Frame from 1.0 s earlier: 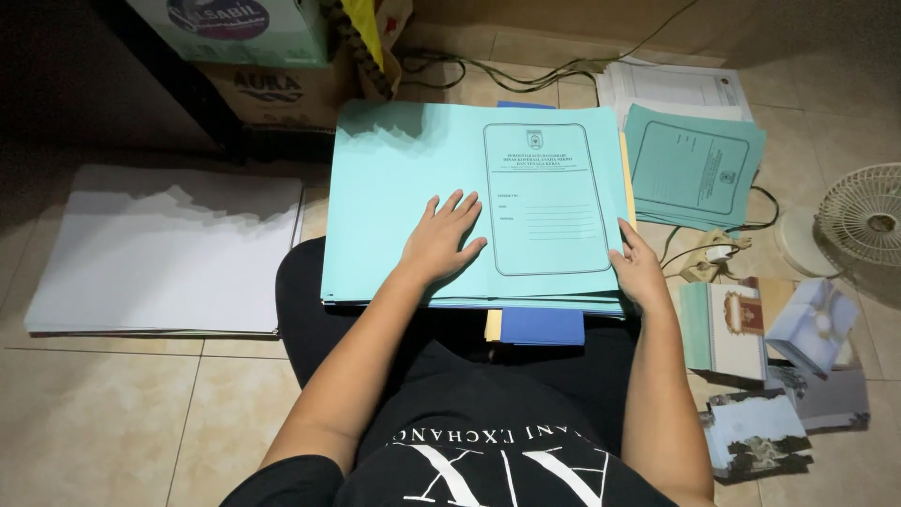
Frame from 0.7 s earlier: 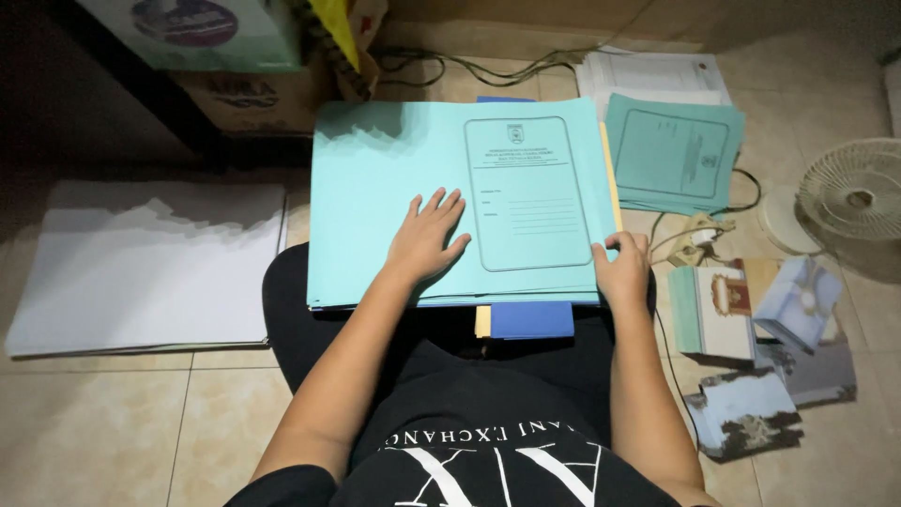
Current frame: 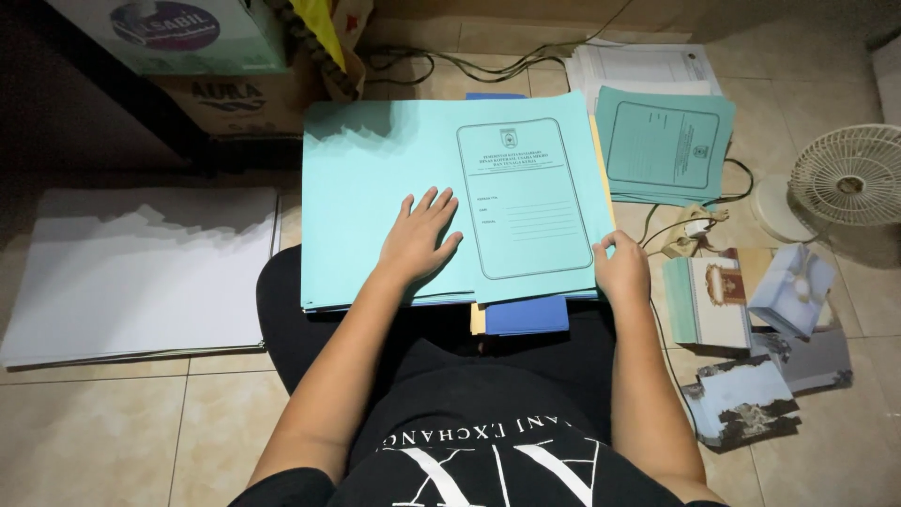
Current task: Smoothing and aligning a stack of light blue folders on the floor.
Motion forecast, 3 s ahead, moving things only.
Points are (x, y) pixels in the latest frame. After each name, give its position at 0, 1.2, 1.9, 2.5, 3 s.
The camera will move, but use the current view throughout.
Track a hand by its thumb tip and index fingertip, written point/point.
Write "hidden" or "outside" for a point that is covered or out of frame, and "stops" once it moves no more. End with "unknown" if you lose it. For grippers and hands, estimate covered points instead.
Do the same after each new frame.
right hand: (594, 251)/(602, 253) (595, 245)/(603, 237) (598, 249)/(602, 219) (590, 248)/(599, 224) (601, 248)/(601, 232)

